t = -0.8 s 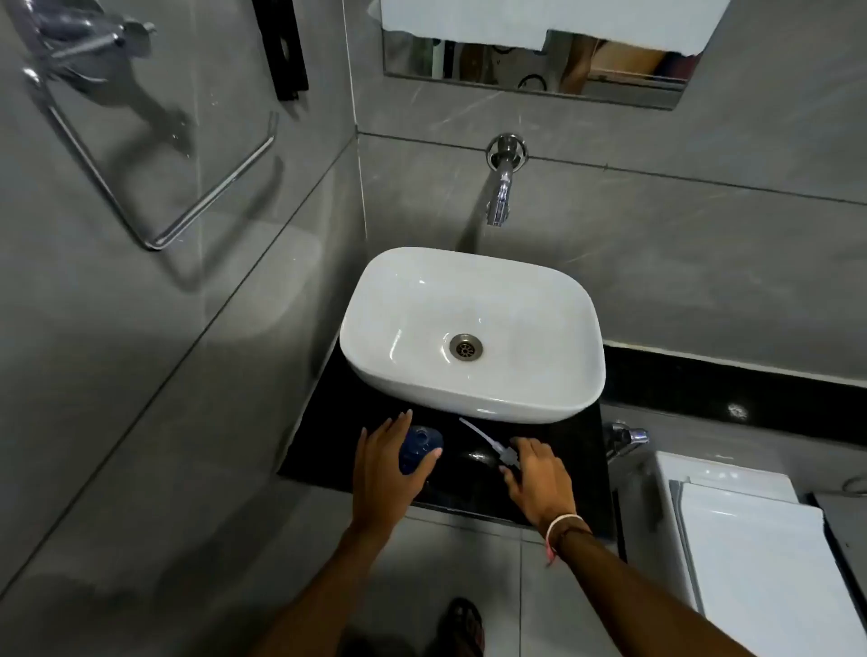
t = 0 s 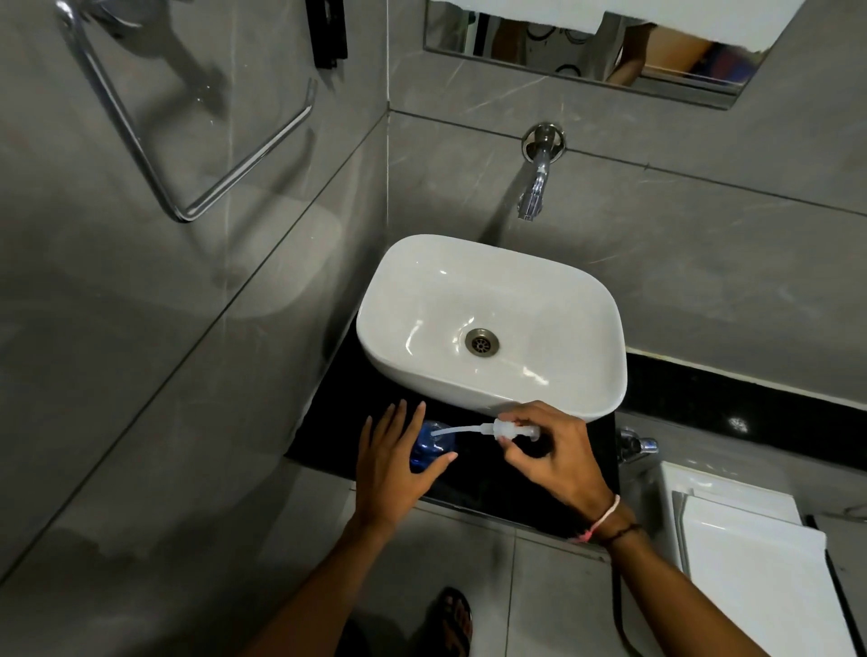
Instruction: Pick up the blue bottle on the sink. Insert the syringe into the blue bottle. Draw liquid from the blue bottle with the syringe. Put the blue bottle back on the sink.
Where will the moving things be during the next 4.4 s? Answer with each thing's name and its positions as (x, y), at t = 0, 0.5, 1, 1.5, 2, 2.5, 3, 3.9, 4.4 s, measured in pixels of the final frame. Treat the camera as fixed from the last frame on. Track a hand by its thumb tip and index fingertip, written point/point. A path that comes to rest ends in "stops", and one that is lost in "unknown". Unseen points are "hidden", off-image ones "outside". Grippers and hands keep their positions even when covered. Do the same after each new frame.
blue bottle: (431, 446) (431, 447) (429, 449) (428, 449) (429, 449) (427, 451) (427, 451) (432, 449) (355, 430)
white pump cap with tube (syringe): (497, 429) (440, 422) (437, 427) (436, 423) (437, 429) (437, 429) (437, 427) (436, 430) (353, 409)
left hand: (452, 456)/(418, 406) (453, 453)/(417, 410) (447, 454)/(418, 409) (446, 456)/(418, 410) (447, 459)/(419, 409) (446, 461)/(418, 411) (443, 463)/(418, 415) (451, 459)/(416, 415) (377, 437)/(344, 399)
right hand: (501, 440)/(500, 422) (446, 428)/(435, 419) (431, 446)/(428, 421) (434, 448)/(444, 425) (433, 445)/(439, 425) (426, 445)/(430, 421) (424, 441)/(429, 418) (472, 430)/(507, 380) (469, 432)/(506, 382)

